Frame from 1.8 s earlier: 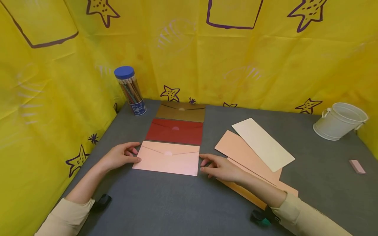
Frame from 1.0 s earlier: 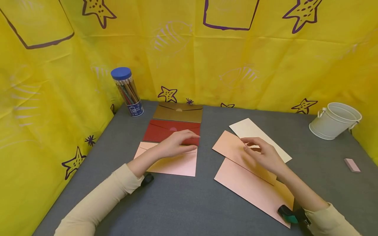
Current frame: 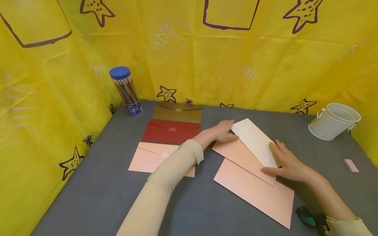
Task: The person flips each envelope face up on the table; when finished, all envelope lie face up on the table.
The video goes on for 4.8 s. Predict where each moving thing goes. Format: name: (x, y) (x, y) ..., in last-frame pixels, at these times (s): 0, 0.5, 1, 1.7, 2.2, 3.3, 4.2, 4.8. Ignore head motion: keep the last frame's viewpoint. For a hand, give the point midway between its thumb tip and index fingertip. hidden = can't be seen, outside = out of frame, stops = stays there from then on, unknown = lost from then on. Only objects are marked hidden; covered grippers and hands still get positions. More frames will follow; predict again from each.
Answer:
cream white envelope: (259, 143) (258, 143) (257, 143) (255, 139) (251, 134) (248, 131) (238, 119) (232, 118)
left hand: (235, 128) (234, 128) (232, 127) (228, 127) (223, 123) (215, 132) (209, 120) (205, 119)
right hand: (266, 157) (267, 159) (266, 159) (272, 150) (275, 139) (269, 142) (261, 127) (255, 123)

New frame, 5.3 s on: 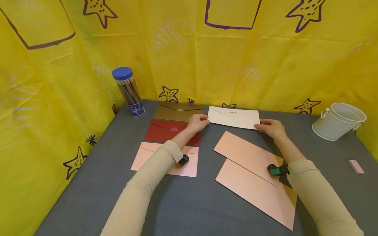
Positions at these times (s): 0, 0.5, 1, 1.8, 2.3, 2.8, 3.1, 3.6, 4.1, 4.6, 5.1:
peach envelope: (247, 157) (247, 157) (247, 157) (247, 157) (247, 157) (247, 156) (247, 156) (247, 155) (250, 152) (252, 149) (250, 145)
left hand: (207, 119) (208, 120) (208, 121) (217, 140) (221, 149) (221, 149) (220, 149) (219, 150) (222, 150) (223, 143) (220, 139)
right hand: (256, 123) (257, 124) (257, 125) (258, 136) (256, 157) (257, 165) (257, 165) (258, 164) (260, 163) (265, 157) (269, 152)

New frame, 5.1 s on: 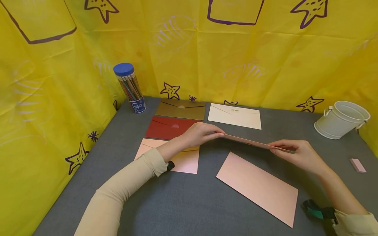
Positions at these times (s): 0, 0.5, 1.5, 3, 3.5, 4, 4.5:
peach envelope: (252, 143) (246, 142) (242, 142) (235, 137) stops
left hand: (221, 137) (216, 132) (206, 144) (204, 135) stops
right hand: (271, 150) (268, 143) (265, 152) (263, 143) (261, 143) (260, 144) (260, 146)

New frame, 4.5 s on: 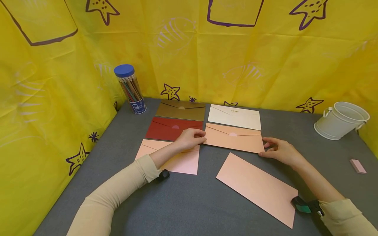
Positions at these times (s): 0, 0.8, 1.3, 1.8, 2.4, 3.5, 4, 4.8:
light pink envelope: (258, 187) (258, 187) (258, 187) (257, 188) (255, 188) (256, 182) (251, 173) (247, 167)
left hand: (205, 137) (207, 141) (218, 162) (222, 175) (221, 179) (220, 174) (215, 165) (210, 161)
right hand: (260, 147) (262, 149) (257, 162) (249, 184) (246, 186) (255, 188) (262, 181) (271, 177)

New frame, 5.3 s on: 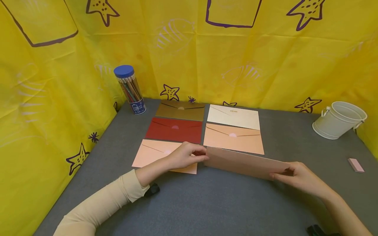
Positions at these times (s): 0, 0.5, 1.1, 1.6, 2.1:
light pink envelope: (243, 164) (237, 163) (236, 165) stops
left hand: (206, 161) (203, 154) (202, 156) stops
right hand: (272, 178) (265, 171) (266, 174) stops

